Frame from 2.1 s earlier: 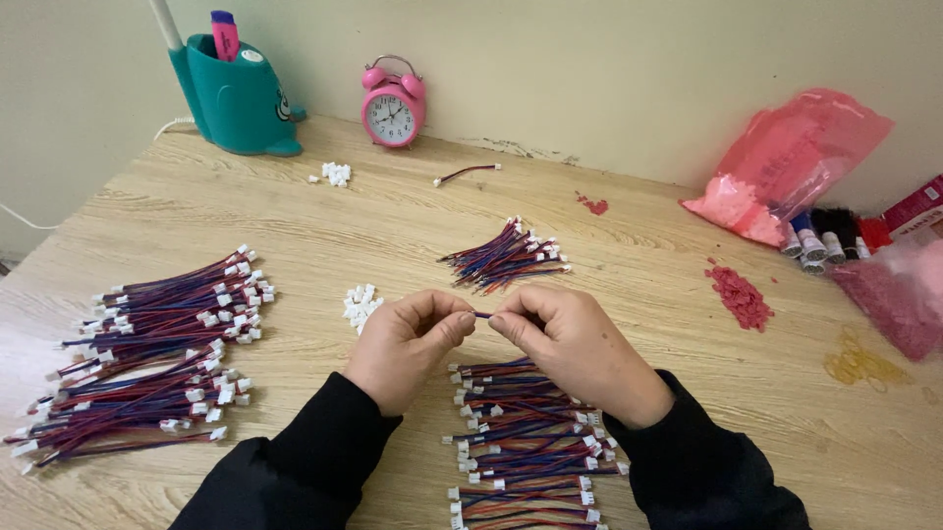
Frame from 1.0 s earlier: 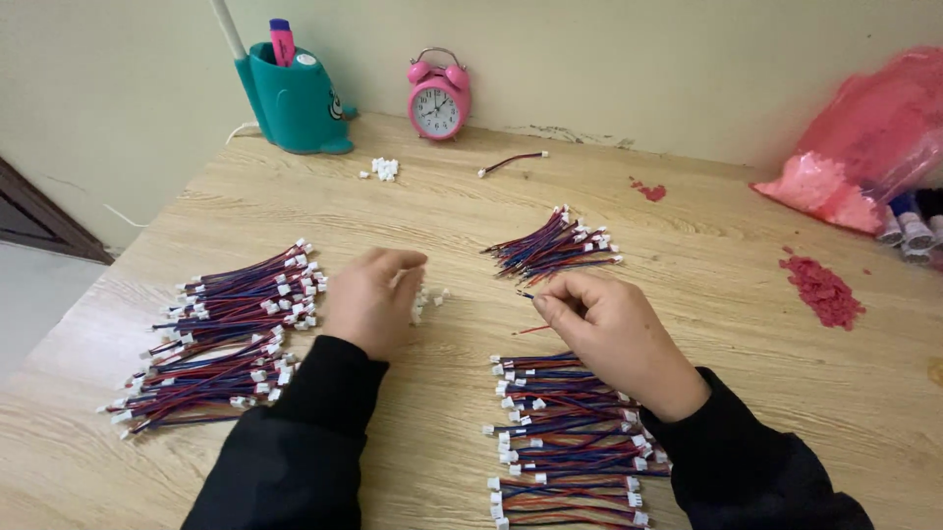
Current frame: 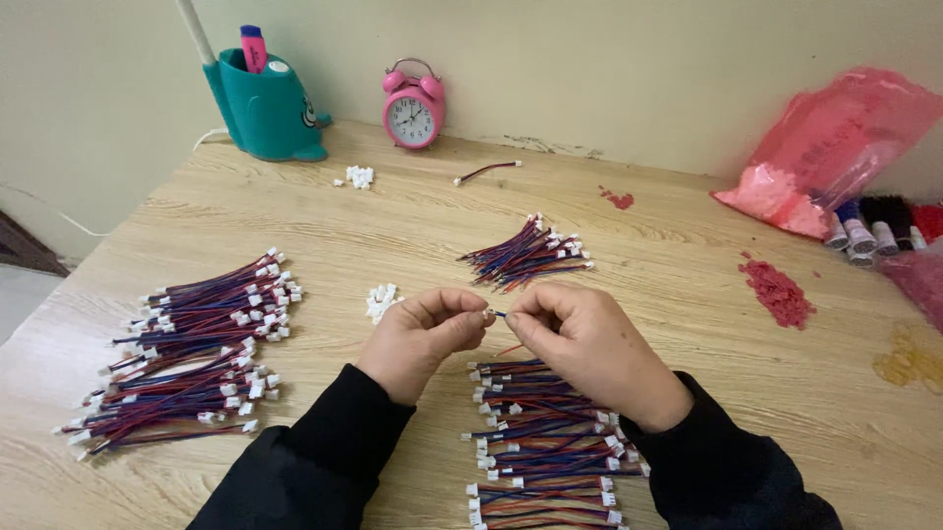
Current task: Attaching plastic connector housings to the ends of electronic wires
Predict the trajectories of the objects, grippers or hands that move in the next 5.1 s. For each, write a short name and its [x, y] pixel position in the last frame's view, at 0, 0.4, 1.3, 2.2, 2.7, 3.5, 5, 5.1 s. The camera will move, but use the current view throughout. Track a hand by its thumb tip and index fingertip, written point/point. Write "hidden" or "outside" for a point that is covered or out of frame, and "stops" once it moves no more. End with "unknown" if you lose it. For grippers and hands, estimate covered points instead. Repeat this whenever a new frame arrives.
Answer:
left hand: [485, 318]/[484, 303] [490, 320]/[488, 312] [484, 317]/[487, 311] [482, 323]/[488, 312] [482, 324]/[487, 311] [488, 323]/[491, 309] [487, 317]/[495, 326] [486, 315]/[494, 326]

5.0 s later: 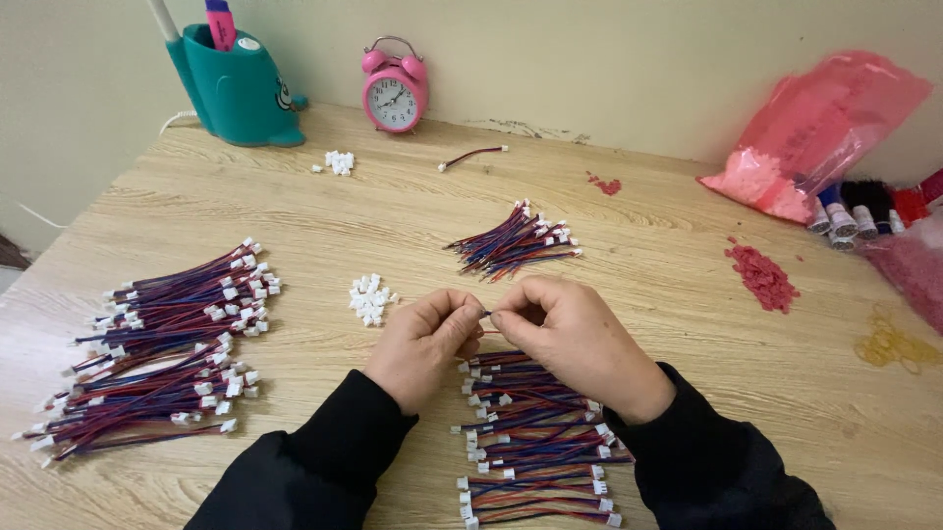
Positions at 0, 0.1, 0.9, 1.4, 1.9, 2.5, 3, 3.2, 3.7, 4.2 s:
left hand: [475, 307]/[483, 316] [474, 305]/[482, 317] [474, 301]/[481, 313] [479, 305]/[484, 316] [477, 306]/[481, 314] [481, 306]/[486, 306] [480, 309]/[485, 313] [475, 302]/[481, 306] [477, 307]/[485, 292] [479, 304]/[481, 287]

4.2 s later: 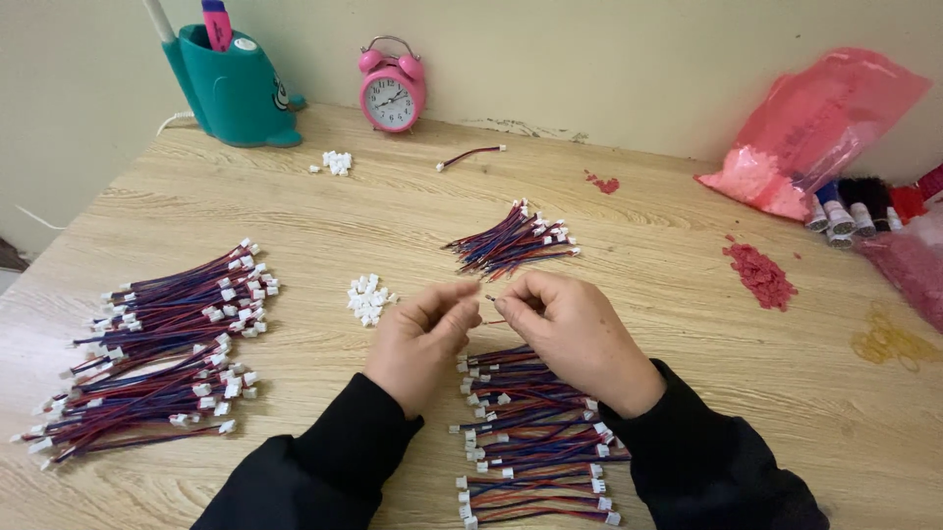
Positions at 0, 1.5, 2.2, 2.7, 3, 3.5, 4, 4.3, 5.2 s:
red and blue wire pair: [495, 309] [499, 322] [494, 319] [490, 320] [489, 303] [475, 296] [483, 300] stops
small white connector housing: hidden hidden [480, 314] [480, 313] [466, 300] [457, 295] [462, 302] [466, 304] [470, 308]
left hand: [479, 303]/[480, 286] [480, 309]/[486, 301] [469, 307]/[475, 299] [474, 308]/[478, 305] [460, 294]/[470, 294] [450, 290]/[463, 292] [454, 298]/[463, 287] [457, 300]/[464, 286] [463, 302]/[466, 292]
right hand: [503, 301]/[501, 309] [499, 321]/[503, 332] [495, 315]/[496, 326] [490, 314]/[491, 325] [496, 302]/[482, 293] [474, 320]/[469, 318] [490, 307]/[494, 315] [496, 309]/[499, 318] [486, 308]/[492, 319]

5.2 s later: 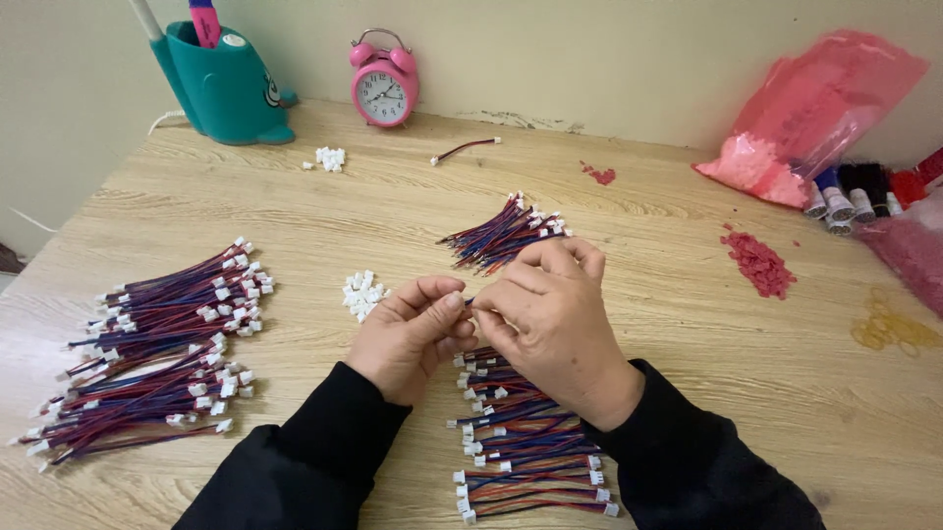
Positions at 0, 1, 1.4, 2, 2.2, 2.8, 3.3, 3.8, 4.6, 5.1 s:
red and blue wire pair: [471, 303] [496, 330] stops
red and blue wire pair: hidden hidden [528, 263] [505, 271] [507, 300] [511, 294] [502, 307] [496, 299] stops
left hand: [456, 297]/[460, 288] [512, 305]/[513, 291] [492, 287]/[490, 267] [449, 267]/[456, 227] [510, 315]/[513, 295] [489, 308]/[492, 322] [473, 309]/[480, 314] [475, 299]/[480, 288] [479, 297]/[480, 296] [475, 299]/[476, 297]
right hand: [478, 304]/[483, 315] [557, 258]/[554, 250] [562, 270]/[559, 268] [553, 270]/[537, 277] [521, 304]/[502, 298] [531, 284]/[534, 291] [494, 309]/[485, 299] [516, 301]/[509, 311] [509, 293]/[496, 288] [517, 287]/[506, 289]

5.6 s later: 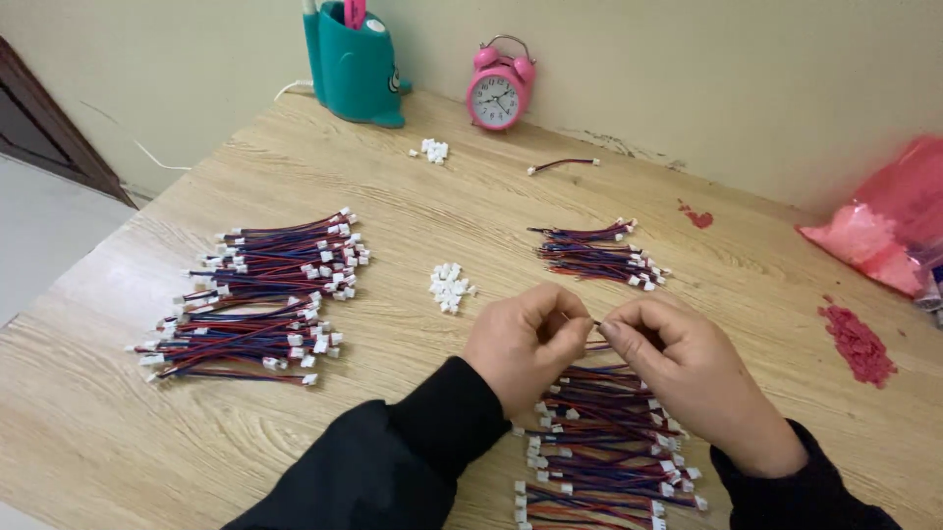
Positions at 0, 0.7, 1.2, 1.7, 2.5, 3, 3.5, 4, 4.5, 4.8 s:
left hand: [584, 327]/[580, 335] [479, 289]/[475, 284] [554, 303]/[559, 296] [574, 329]/[580, 313] [560, 318]/[576, 311] [564, 320]/[581, 314] [566, 326]/[582, 324] stops
right hand: [609, 327]/[606, 343] [614, 324]/[605, 334] [613, 327]/[606, 337] [609, 328]/[604, 337] [612, 335]/[608, 346] [613, 333]/[613, 344] [616, 335]/[621, 350] stops

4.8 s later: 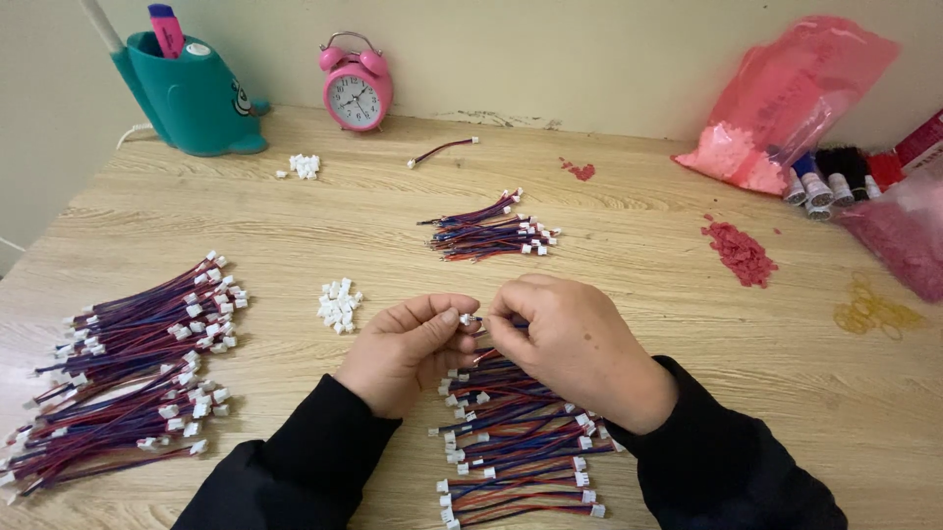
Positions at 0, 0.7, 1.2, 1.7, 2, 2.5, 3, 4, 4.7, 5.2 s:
red and blue wire pair: [480, 324] [473, 319] [474, 319] [469, 309] [457, 299] [462, 301] [466, 301] [469, 313] [496, 327] [501, 339]
small white connector housing: [467, 319] [465, 315] [470, 314] [461, 306] [442, 298] [449, 306] [451, 306] [455, 309] hidden hidden
left hand: [455, 314]/[473, 308] [454, 311]/[466, 301] [462, 314]/[467, 306] [454, 304]/[462, 300] [436, 294]/[448, 292] [444, 300]/[453, 292] [445, 303]/[451, 289] [449, 307]/[450, 286] [479, 342]/[478, 337] [496, 364]/[496, 339]
right hand: [489, 318]/[499, 332] [482, 312]/[483, 324] [482, 314]/[485, 321] [478, 304]/[474, 313] [465, 317]/[460, 322] [471, 311]/[476, 313] [476, 307]/[485, 312] [470, 312]/[475, 313] [551, 263]/[551, 258] [518, 252]/[528, 252]

